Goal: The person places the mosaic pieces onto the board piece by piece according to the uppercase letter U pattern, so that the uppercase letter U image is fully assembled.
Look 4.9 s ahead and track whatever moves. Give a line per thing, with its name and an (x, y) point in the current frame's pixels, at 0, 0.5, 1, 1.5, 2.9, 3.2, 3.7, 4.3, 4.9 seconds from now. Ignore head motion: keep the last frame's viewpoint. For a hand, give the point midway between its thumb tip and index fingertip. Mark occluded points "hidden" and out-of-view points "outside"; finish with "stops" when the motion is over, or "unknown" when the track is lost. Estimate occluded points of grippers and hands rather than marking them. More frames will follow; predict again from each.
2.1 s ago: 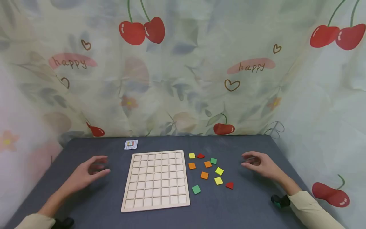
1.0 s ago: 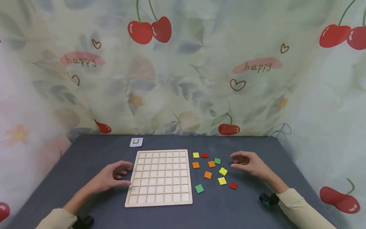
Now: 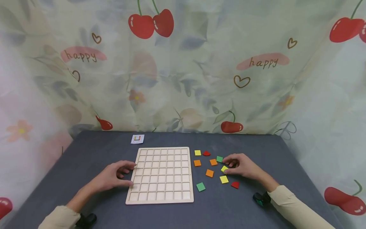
yellow square mosaic tile: (224, 169) (225, 169) (225, 169) (226, 169) (226, 166) (223, 164) (217, 164) (207, 164) (194, 164)
right hand: (223, 165) (222, 167) (222, 168) (223, 167) (224, 163) (222, 160) (216, 160) (206, 159) (195, 159)

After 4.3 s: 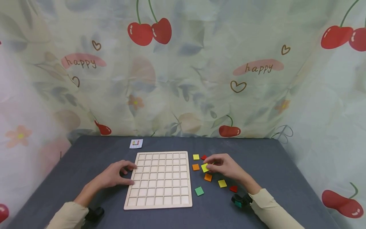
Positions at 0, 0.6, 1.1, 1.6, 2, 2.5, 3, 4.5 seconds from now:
yellow square mosaic tile: (205, 168) (193, 167) (181, 166) (169, 164) (162, 162) (156, 161) (151, 161) (147, 162)
right hand: (204, 163) (193, 163) (182, 162) (171, 161) (166, 159) (159, 157) (153, 157) (149, 159)

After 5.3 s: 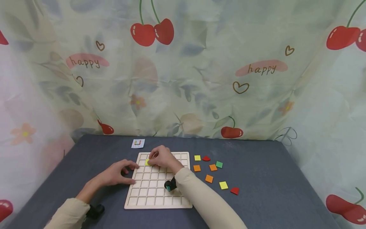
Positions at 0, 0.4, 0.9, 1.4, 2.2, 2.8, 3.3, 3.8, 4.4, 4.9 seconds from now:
right hand: (150, 159) (154, 156) (163, 154) (178, 155) (202, 162) (216, 169) (221, 175) (220, 180) stops

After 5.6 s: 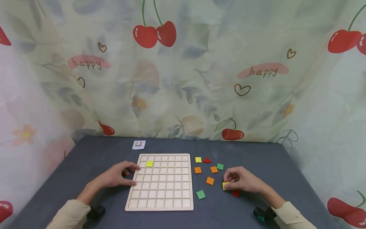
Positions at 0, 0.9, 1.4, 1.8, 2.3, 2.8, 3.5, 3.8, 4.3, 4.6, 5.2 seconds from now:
yellow square mosaic tile: (226, 186) (217, 179) (209, 176) (203, 174) (194, 172) (185, 169) (170, 169) (163, 168) (155, 167) (151, 168) (149, 170)
right hand: (223, 182) (215, 175) (207, 172) (202, 170) (193, 168) (185, 166) (171, 165) (164, 165) (157, 164) (153, 164) (150, 165)

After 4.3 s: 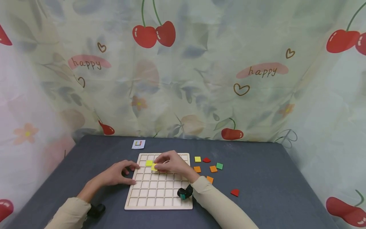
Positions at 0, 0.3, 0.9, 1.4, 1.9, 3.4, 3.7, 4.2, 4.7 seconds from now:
yellow square mosaic tile: (154, 167) (151, 167) (148, 169) stops
right hand: (156, 163) (152, 163) (149, 164) (148, 166) (149, 166) (149, 165) (152, 164) (168, 158) (186, 155)

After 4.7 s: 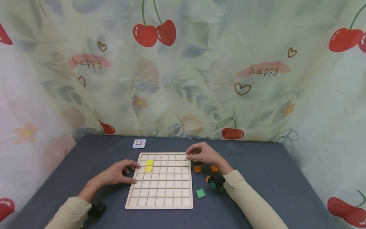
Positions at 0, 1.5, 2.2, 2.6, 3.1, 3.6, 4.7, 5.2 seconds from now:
yellow square mosaic tile: hidden (198, 158) (199, 158) (200, 156) (201, 154) (202, 158) (184, 164) (175, 166)
right hand: (187, 154) (196, 156) (197, 157) (198, 154) (200, 152) (200, 156) (183, 161) (176, 163)

